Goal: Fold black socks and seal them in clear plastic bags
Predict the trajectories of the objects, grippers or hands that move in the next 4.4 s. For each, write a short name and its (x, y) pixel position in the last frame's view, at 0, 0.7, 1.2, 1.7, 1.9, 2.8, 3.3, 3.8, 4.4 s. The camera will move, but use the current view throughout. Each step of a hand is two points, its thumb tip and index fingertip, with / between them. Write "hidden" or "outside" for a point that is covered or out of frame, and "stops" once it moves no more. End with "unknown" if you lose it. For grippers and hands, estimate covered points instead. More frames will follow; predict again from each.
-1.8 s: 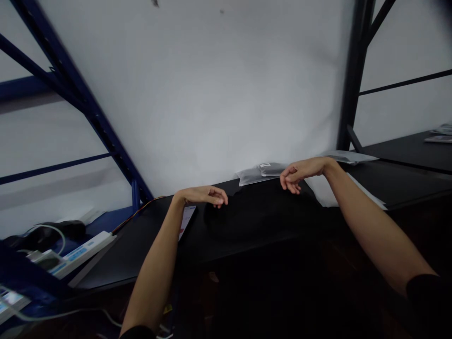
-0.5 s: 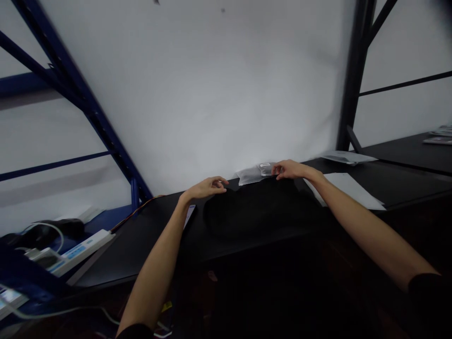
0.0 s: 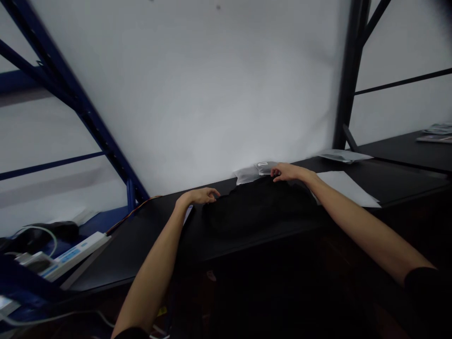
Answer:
clear plastic bag with logo: (259, 169) (259, 169) (259, 170) (256, 171) (256, 173) (255, 174) (255, 175) (252, 170) (249, 168)
black fabric sock: hidden hidden hidden (256, 172) (256, 174) (254, 176) (255, 176) (251, 168) (246, 167)
left hand: (218, 200)/(221, 196) (229, 196)/(227, 195) (235, 182)/(233, 186) (249, 172)/(249, 169) (249, 172)/(249, 173) (249, 174)/(251, 172) (249, 174)/(249, 172) (234, 164)/(233, 165) (223, 159)/(220, 162)
right hand: (275, 181)/(272, 179) (276, 176)/(276, 171) (274, 164)/(272, 165) (263, 166)/(263, 165) (262, 166)/(262, 166) (255, 172)/(254, 170) (256, 170)/(254, 169) (262, 158)/(261, 158) (269, 154)/(268, 153)

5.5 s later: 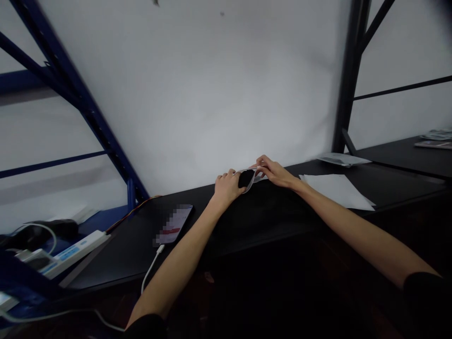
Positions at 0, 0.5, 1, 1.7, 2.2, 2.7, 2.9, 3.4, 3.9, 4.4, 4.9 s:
clear plastic bag with logo: (253, 177) (257, 171) (258, 165) (300, 158) (323, 185) stops
black fabric sock: (246, 178) (244, 172) (236, 152) (219, 155) (229, 161) (246, 172) (253, 177) (251, 176) (255, 189) (256, 190) (247, 193)
left hand: (244, 187)/(242, 175) (245, 179)/(243, 177) (233, 157)/(234, 156) (218, 159)/(216, 156) (229, 165)/(225, 162) (250, 184)/(242, 173) (255, 191)/(245, 173) (239, 180)/(233, 170) (249, 188)/(240, 181) (251, 191)/(254, 179) (213, 182)/(215, 177)
right hand: (258, 167)/(259, 168) (261, 165)/(261, 165) (271, 150)/(267, 150) (310, 151)/(304, 150) (299, 184)/(299, 185) (245, 168)/(240, 174) (253, 175)/(246, 173) (266, 175)/(255, 173) unknown

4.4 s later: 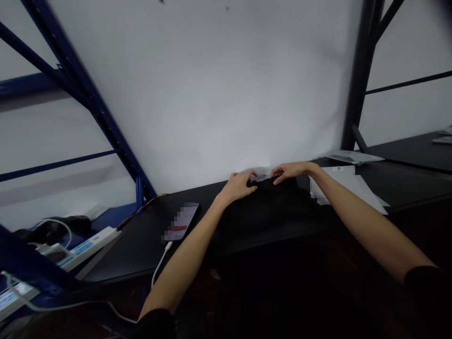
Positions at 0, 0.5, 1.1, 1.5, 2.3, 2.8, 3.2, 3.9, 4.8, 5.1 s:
black fabric sock: (263, 188) (253, 191) (256, 191) (254, 189) (255, 174) (255, 168) (265, 185) (266, 191) stops
left hand: (257, 189)/(260, 177) (219, 180)/(220, 175) (234, 188)/(232, 182) (231, 184)/(231, 182) (224, 160)/(225, 163) (221, 155)/(223, 155) (228, 187)/(233, 184) (238, 209)/(249, 203) (232, 207)/(239, 205) (241, 207)/(251, 203)
right hand: (275, 185)/(270, 183) (277, 185)/(270, 182) (278, 184)/(271, 181) (281, 187)/(276, 184) (276, 166)/(277, 166) (282, 143)/(280, 143) (296, 177)/(293, 179) (288, 179)/(289, 181) (297, 195)/(296, 193) (291, 190)/(287, 194)

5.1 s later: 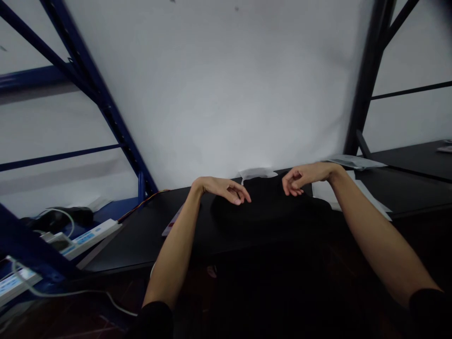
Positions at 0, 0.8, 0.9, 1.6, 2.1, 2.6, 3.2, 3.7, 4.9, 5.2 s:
clear plastic bag: (258, 173) (258, 173) (258, 173) (265, 166) (267, 165) (269, 161) (263, 160) (267, 173) (258, 176) (252, 175)
black fabric sock: hidden hidden hidden (263, 169) (265, 168) (267, 164) (261, 161) (263, 172) (255, 177) (248, 173)
left hand: (241, 206)/(251, 203) (263, 196)/(262, 188) (262, 196)/(262, 188) (246, 178)/(244, 169) (260, 188)/(260, 170) (263, 182)/(261, 164) (249, 170)/(250, 164) (251, 169)/(252, 168) (246, 171)/(248, 169) (231, 164)/(232, 163)
right hand: (291, 192)/(287, 196) (272, 173)/(273, 169) (272, 171)/(272, 167) (272, 155)/(274, 150) (276, 149)/(280, 141) (279, 143)/(284, 139) (280, 146)/(280, 145) (281, 142)/(280, 149) (258, 172)/(261, 172) (263, 168)/(267, 169)

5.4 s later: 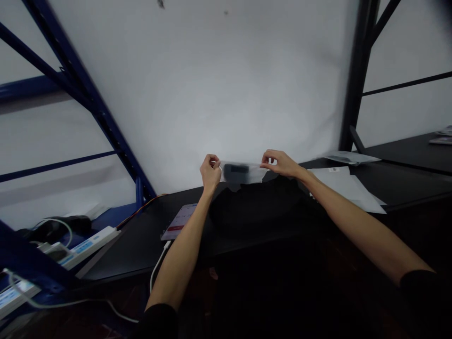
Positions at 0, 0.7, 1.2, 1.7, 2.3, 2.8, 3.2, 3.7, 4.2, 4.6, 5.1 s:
clear plastic bag: (243, 173) (245, 174) (250, 175) (255, 174) (256, 170) (258, 173) (256, 171) (295, 143) (329, 174) stops
black fabric sock: (237, 171) (239, 173) (242, 173) (245, 177) (243, 173) (246, 173) (241, 162) (229, 157) (235, 161) (245, 165) (258, 181)
left hand: (218, 163)/(219, 161) (222, 165)/(223, 162) (240, 169)/(244, 170) (250, 182)/(250, 170) (244, 178)/(243, 176) (246, 176)/(250, 168) (233, 160)/(234, 160) (223, 157)/(223, 156) (229, 160)/(230, 158) (240, 167)/(240, 159) (262, 191)/(260, 176)
right hand: (261, 166)/(265, 166) (264, 165)/(268, 165) (263, 168)/(266, 167) (260, 167)/(263, 168) (259, 172)/(256, 159) (260, 171)/(256, 168) (264, 163)/(263, 165) (308, 146)/(301, 139) (312, 186)/(313, 181) (254, 158)/(249, 159) (252, 167)/(252, 176)

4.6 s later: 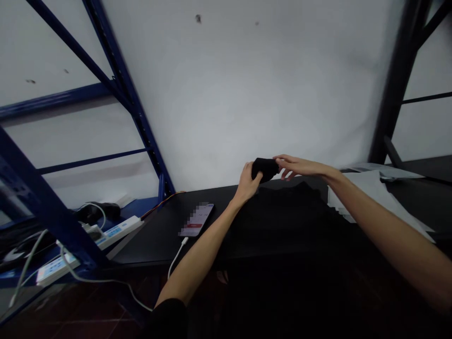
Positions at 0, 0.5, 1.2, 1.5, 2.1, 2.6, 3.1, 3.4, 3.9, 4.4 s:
black fabric sock: (265, 169) (277, 186) (281, 189) (278, 188) (275, 176) (273, 182) (278, 190) (282, 193) (282, 194) (268, 194)
left hand: (261, 171)/(260, 163) (281, 197)/(280, 181) (278, 184)/(282, 184) (268, 198)/(277, 181) (271, 186)/(270, 170) (274, 183)/(268, 171) (261, 187)/(259, 179) (277, 188)/(275, 181) (272, 193)/(281, 184) (233, 185)/(232, 186)
right hand: (276, 163)/(269, 163) (273, 172)/(272, 181) (274, 177)/(272, 188) (275, 173)/(272, 184) (280, 166)/(273, 171) (278, 178)/(271, 173) (281, 178)/(277, 177) (279, 183)/(277, 182) (281, 187)/(277, 185) (290, 186)/(285, 181)

